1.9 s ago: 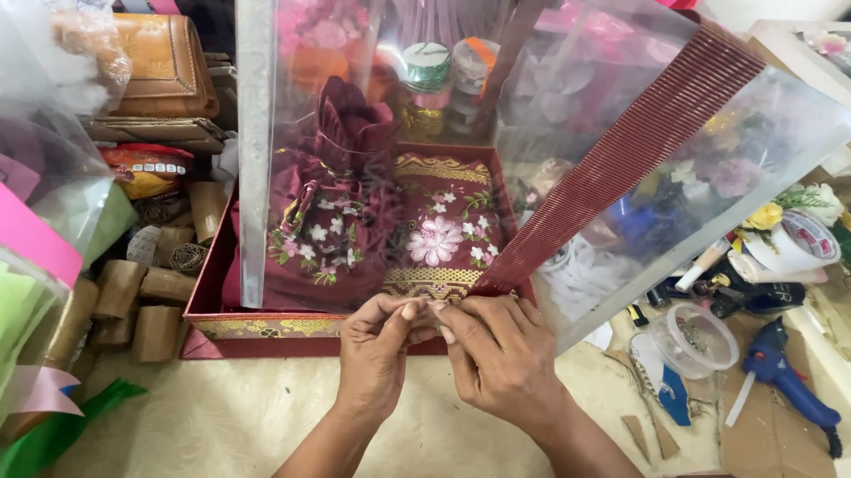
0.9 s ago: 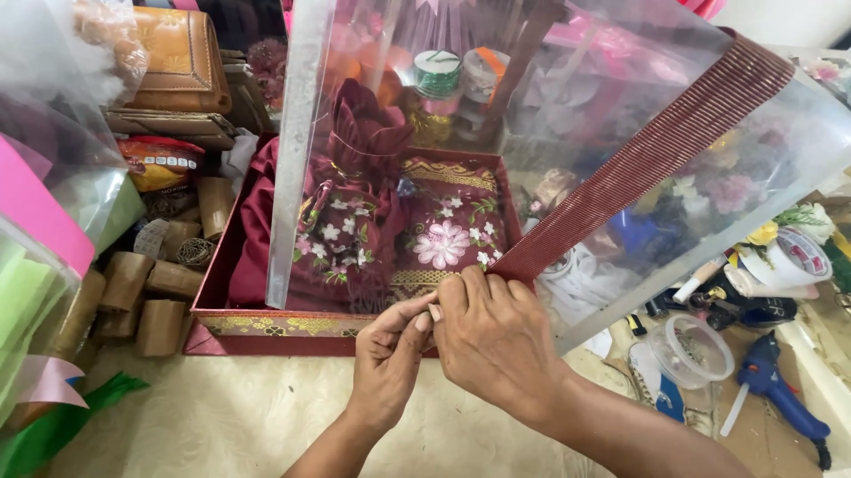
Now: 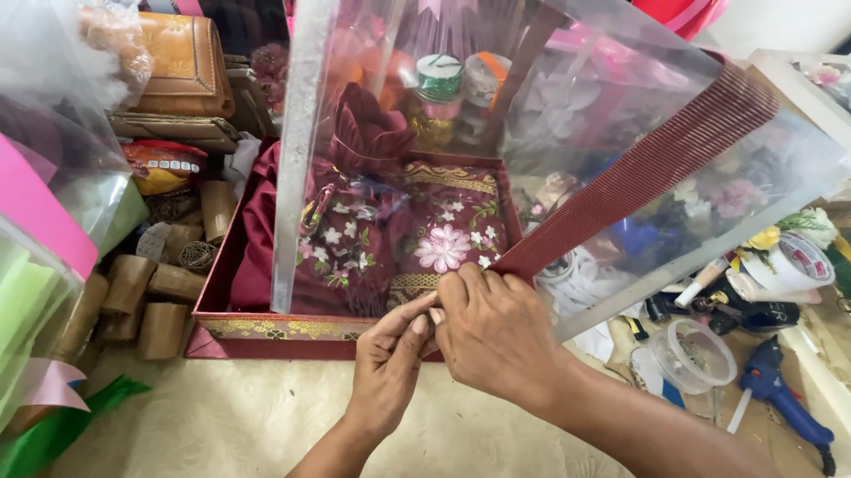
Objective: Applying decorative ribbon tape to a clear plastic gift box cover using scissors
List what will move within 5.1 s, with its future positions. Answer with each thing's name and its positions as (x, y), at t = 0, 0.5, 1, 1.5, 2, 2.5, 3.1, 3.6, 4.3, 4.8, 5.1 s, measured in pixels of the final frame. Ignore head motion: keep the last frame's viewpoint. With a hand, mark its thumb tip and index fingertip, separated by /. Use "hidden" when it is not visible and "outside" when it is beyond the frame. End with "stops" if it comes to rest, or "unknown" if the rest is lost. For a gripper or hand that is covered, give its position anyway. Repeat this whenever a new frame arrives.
clear plastic box cover with maroon ribbon: (525, 153) (523, 154) (515, 149) (518, 155) (511, 153) (508, 151) (504, 153) (504, 151) (548, 130) (550, 109) (549, 102)
left hand: (422, 323)/(437, 295) (421, 325)/(433, 297) (415, 317)/(430, 288) (418, 320)/(432, 292) (411, 316)/(426, 289) (405, 307)/(418, 299) (404, 305)/(412, 300) (406, 304)/(417, 295) (407, 298)/(443, 269) (422, 173)/(521, 159) (371, 158)/(531, 136)
right hand: (443, 304)/(457, 307) (443, 307)/(453, 303) (440, 299)/(453, 298) (440, 303)/(451, 299) (450, 299)/(450, 294) (447, 310)/(457, 315) (439, 312)/(449, 315) (443, 312)/(449, 310) (522, 265)/(530, 219) (532, 229)/(534, 193) (523, 223)/(533, 193)

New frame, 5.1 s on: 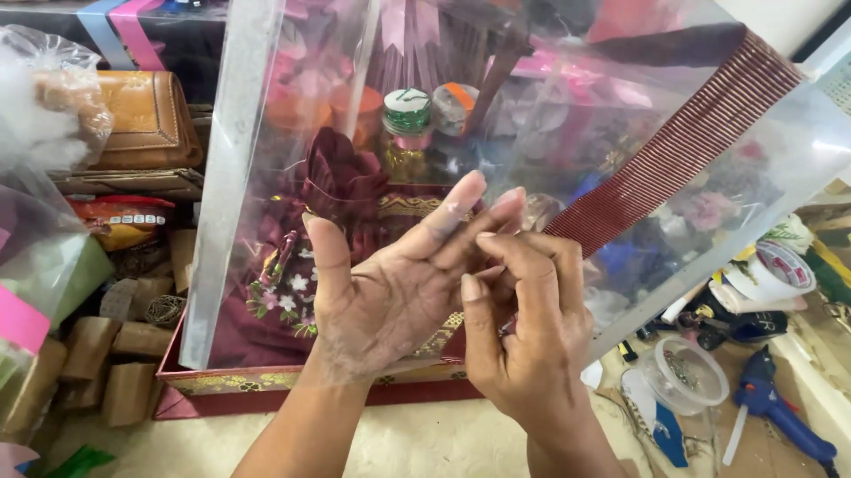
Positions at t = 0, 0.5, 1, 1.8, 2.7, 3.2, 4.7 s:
clear plastic box cover with maroon ribbon: (492, 153) (476, 155) (472, 159) (491, 157) (482, 158) (468, 160) (492, 173)
left hand: (312, 222)/(480, 185) (293, 228)/(469, 181) (301, 236)/(472, 179) (298, 246)/(474, 181) (297, 247)/(464, 175) (286, 219)/(433, 159) (428, 229)/(434, 246)
right hand: (480, 274)/(487, 243) (463, 269)/(477, 242) (471, 262)/(473, 253) (475, 271)/(470, 274) (473, 270)/(480, 252) (476, 273)/(482, 240) (487, 284)/(486, 234)

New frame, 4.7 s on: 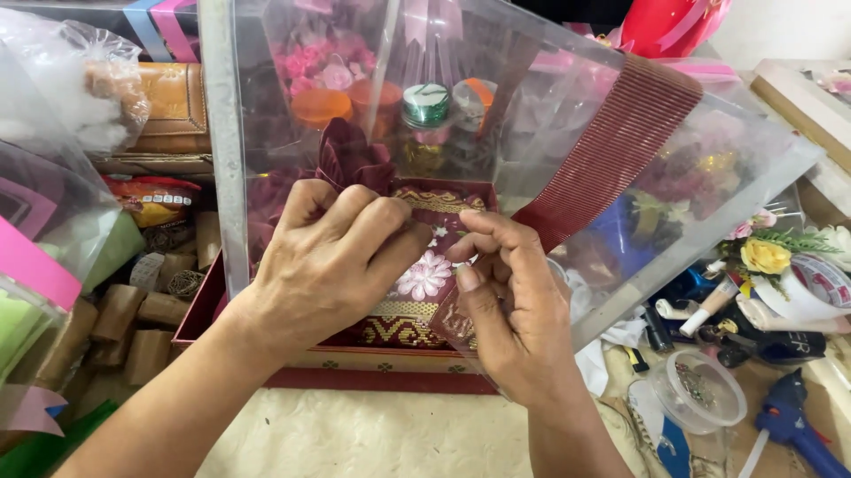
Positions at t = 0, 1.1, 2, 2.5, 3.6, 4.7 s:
clear plastic box cover with maroon ribbon: (472, 159) (463, 162) (451, 170) (452, 171) (447, 172) (435, 173)
left hand: (404, 211)/(412, 229) (416, 238)/(403, 247) (402, 261)/(392, 264) (404, 266)/(388, 275) (393, 265)/(386, 275) (389, 389)/(385, 379)
right hand: (464, 270)/(466, 220) (463, 273)/(466, 220) (460, 266)/(456, 207) (454, 269)/(451, 206) (451, 264)/(445, 208) (434, 268)/(428, 217)

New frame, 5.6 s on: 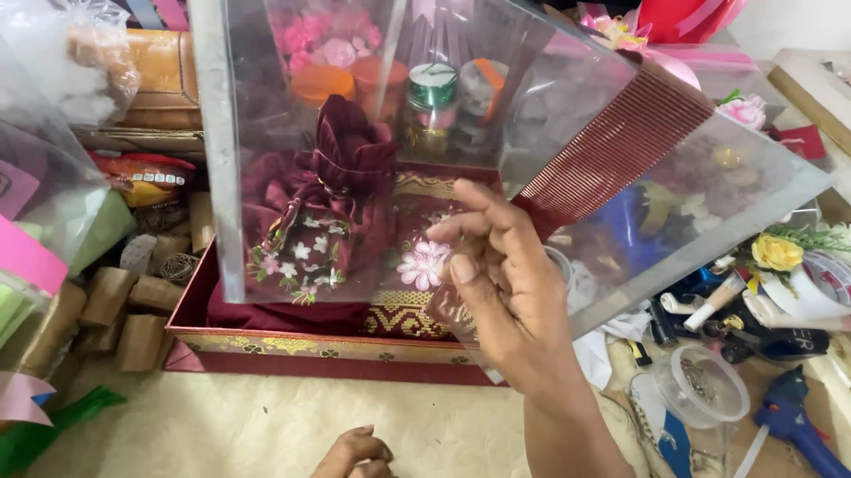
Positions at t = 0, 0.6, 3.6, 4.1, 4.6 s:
clear plastic box cover with maroon ribbon: (465, 153) (473, 261) stops
blue hot glue gun: (791, 417) (791, 417) outside outside (843, 461)
left hand: (403, 473)/(402, 474) (376, 417)/(379, 409) unknown
right hand: (458, 256)/(461, 190) (430, 401)/(415, 381) outside outside outside

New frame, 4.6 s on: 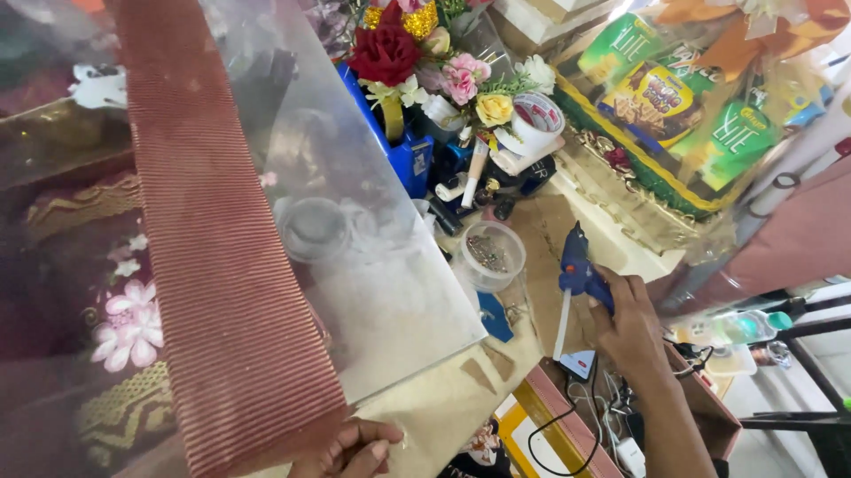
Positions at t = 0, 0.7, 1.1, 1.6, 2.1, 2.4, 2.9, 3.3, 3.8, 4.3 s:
clear plastic box cover with maroon ribbon: (199, 226) (199, 226) (199, 226) (199, 226) (199, 226) (199, 226) (199, 226) (174, 287) (153, 257) (71, 222)
blue hot glue gun: (580, 270) (545, 302) stops
left hand: (382, 447)/(398, 439) (410, 477)/(399, 473) outside outside outside outside outside (264, 474)/(261, 452) (257, 454)/(249, 431) (253, 424)/(253, 430)
right hand: (593, 300)/(597, 266) (569, 337)/(566, 302) outside outside outside (479, 354)/(473, 313) (466, 330)/(474, 302) (493, 313)/(502, 331) (493, 311)/(468, 294) (434, 175)/(415, 185)

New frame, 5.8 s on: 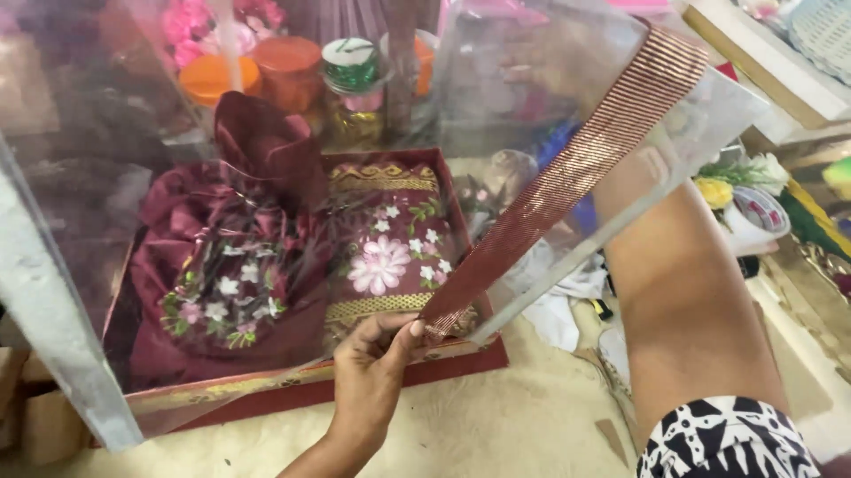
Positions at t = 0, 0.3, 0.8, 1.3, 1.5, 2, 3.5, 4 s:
clear plastic box cover with maroon ribbon: (346, 173) (371, 199) (352, 181) (352, 186) (344, 183) (351, 182) (361, 214) (362, 217)
scissors with blue and black handles: hidden hidden hidden hidden hidden hidden (662, 333) (653, 364)
left hand: (419, 327)/(421, 322) (446, 355)/(447, 353) (420, 322)/(425, 320) (428, 327)/(430, 324) (427, 331)/(428, 330) (442, 355)/(454, 336) (527, 372)/(504, 365) (533, 384)/(592, 340)
right hand: (540, 76)/(536, 36) (563, 128)/(558, 101) (568, 211)/(564, 195) (580, 216)/(573, 203) (576, 186)/(567, 175) (569, 213)/(558, 203) (640, 374)/(611, 356) (665, 400)/(612, 394)

